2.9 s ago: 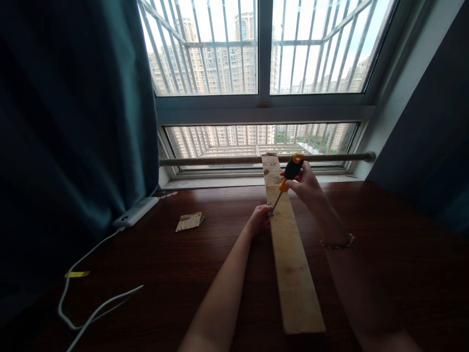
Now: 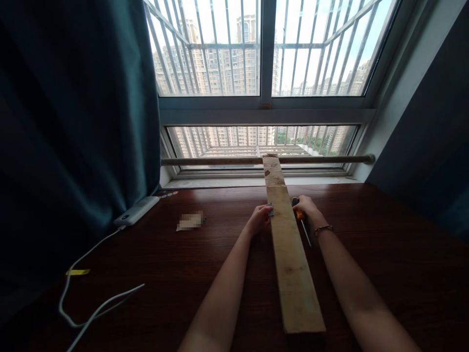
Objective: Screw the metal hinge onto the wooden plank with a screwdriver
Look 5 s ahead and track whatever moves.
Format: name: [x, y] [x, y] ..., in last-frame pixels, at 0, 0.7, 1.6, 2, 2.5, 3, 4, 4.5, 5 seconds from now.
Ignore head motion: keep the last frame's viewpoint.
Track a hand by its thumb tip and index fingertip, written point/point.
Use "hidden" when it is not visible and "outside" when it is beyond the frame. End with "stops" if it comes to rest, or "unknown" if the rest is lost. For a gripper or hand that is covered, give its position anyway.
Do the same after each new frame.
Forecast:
yellow and black screwdriver: [300, 216] [298, 207] stops
small metal hinge: [270, 211] [270, 211] [270, 210] [270, 211] [271, 212] [270, 211] [270, 208] [213, 200] [188, 219]
left hand: [272, 207]/[273, 211] [272, 207]/[272, 211] [272, 207]/[272, 211] [272, 207]/[273, 210] [272, 207]/[274, 210] [272, 207]/[275, 209] [270, 209]/[272, 212] [219, 200]/[216, 205] [192, 220]/[189, 223]
right hand: [293, 209]/[297, 205] [273, 215]/[274, 212] [272, 211]/[273, 210] [273, 201]/[274, 199] [274, 204]/[271, 203] [272, 205]/[271, 204] [276, 196]/[277, 195] stops

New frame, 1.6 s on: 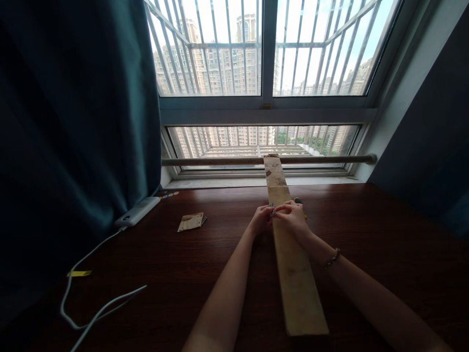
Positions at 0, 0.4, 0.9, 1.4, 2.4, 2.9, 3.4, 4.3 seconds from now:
small metal hinge: [272, 210] [272, 211] [273, 212] [272, 212] [273, 209] [215, 201] [190, 220] [187, 219]
left hand: [274, 208]/[274, 212] [274, 208]/[275, 211] [274, 208]/[276, 210] [274, 207]/[277, 209] [272, 209]/[274, 212] [221, 201]/[218, 206] [194, 220]/[190, 224] [189, 220]/[185, 219]
right hand: [274, 211]/[276, 211] [275, 202]/[276, 199] [276, 205]/[273, 204] [274, 205]/[273, 204] [278, 196]/[279, 195] stops

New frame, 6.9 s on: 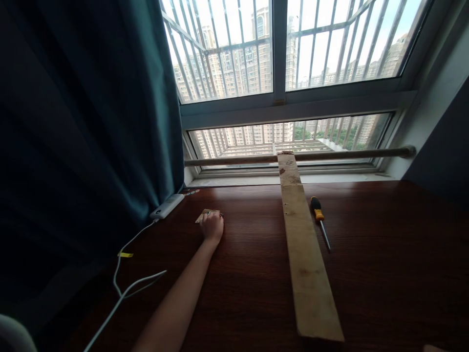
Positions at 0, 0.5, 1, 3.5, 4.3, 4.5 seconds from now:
yellow and black screwdriver: [320, 217] [320, 217] [320, 217] [277, 281] [225, 222] [224, 223]
long wooden plank: [303, 242] [303, 242] [303, 243] [183, 207] stops
left hand: [221, 216]/[220, 217] [262, 225]/[264, 224] [292, 229]/[296, 234] [271, 296]/[269, 271] [228, 223]/[224, 224] [227, 223]/[223, 224]

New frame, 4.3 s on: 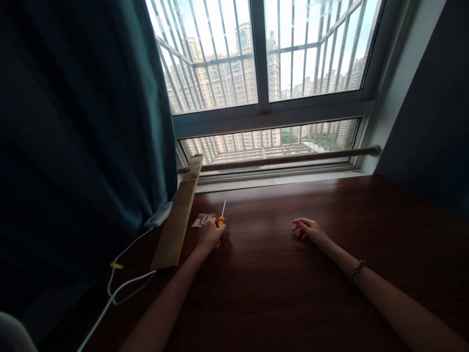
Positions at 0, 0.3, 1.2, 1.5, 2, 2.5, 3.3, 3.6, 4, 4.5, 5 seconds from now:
left hand: [224, 224]/[220, 225] [223, 224]/[218, 226] [227, 223]/[223, 216] [269, 241]/[270, 227] [283, 229]/[289, 249] [286, 257]/[287, 262] [281, 243]/[277, 226] [286, 249]/[284, 233] [284, 243]/[285, 236] stops
right hand: [297, 221]/[293, 224] [295, 223]/[293, 226] [298, 220]/[300, 232] [282, 246]/[275, 231] [281, 246]/[278, 244] [273, 260]/[278, 261] [276, 247]/[271, 227] [276, 254]/[270, 230] [274, 247]/[269, 229] stops

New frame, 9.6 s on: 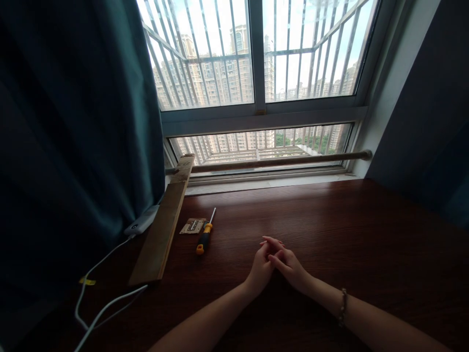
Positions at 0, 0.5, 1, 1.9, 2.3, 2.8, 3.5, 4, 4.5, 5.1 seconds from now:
left hand: [282, 252]/[284, 246] [282, 252]/[283, 245] [282, 252]/[282, 245] [282, 252]/[283, 245] [282, 252]/[283, 246] [282, 252]/[283, 245] [282, 252]/[284, 245] [282, 251]/[283, 244] [227, 224]/[223, 222] [208, 234]/[205, 229]

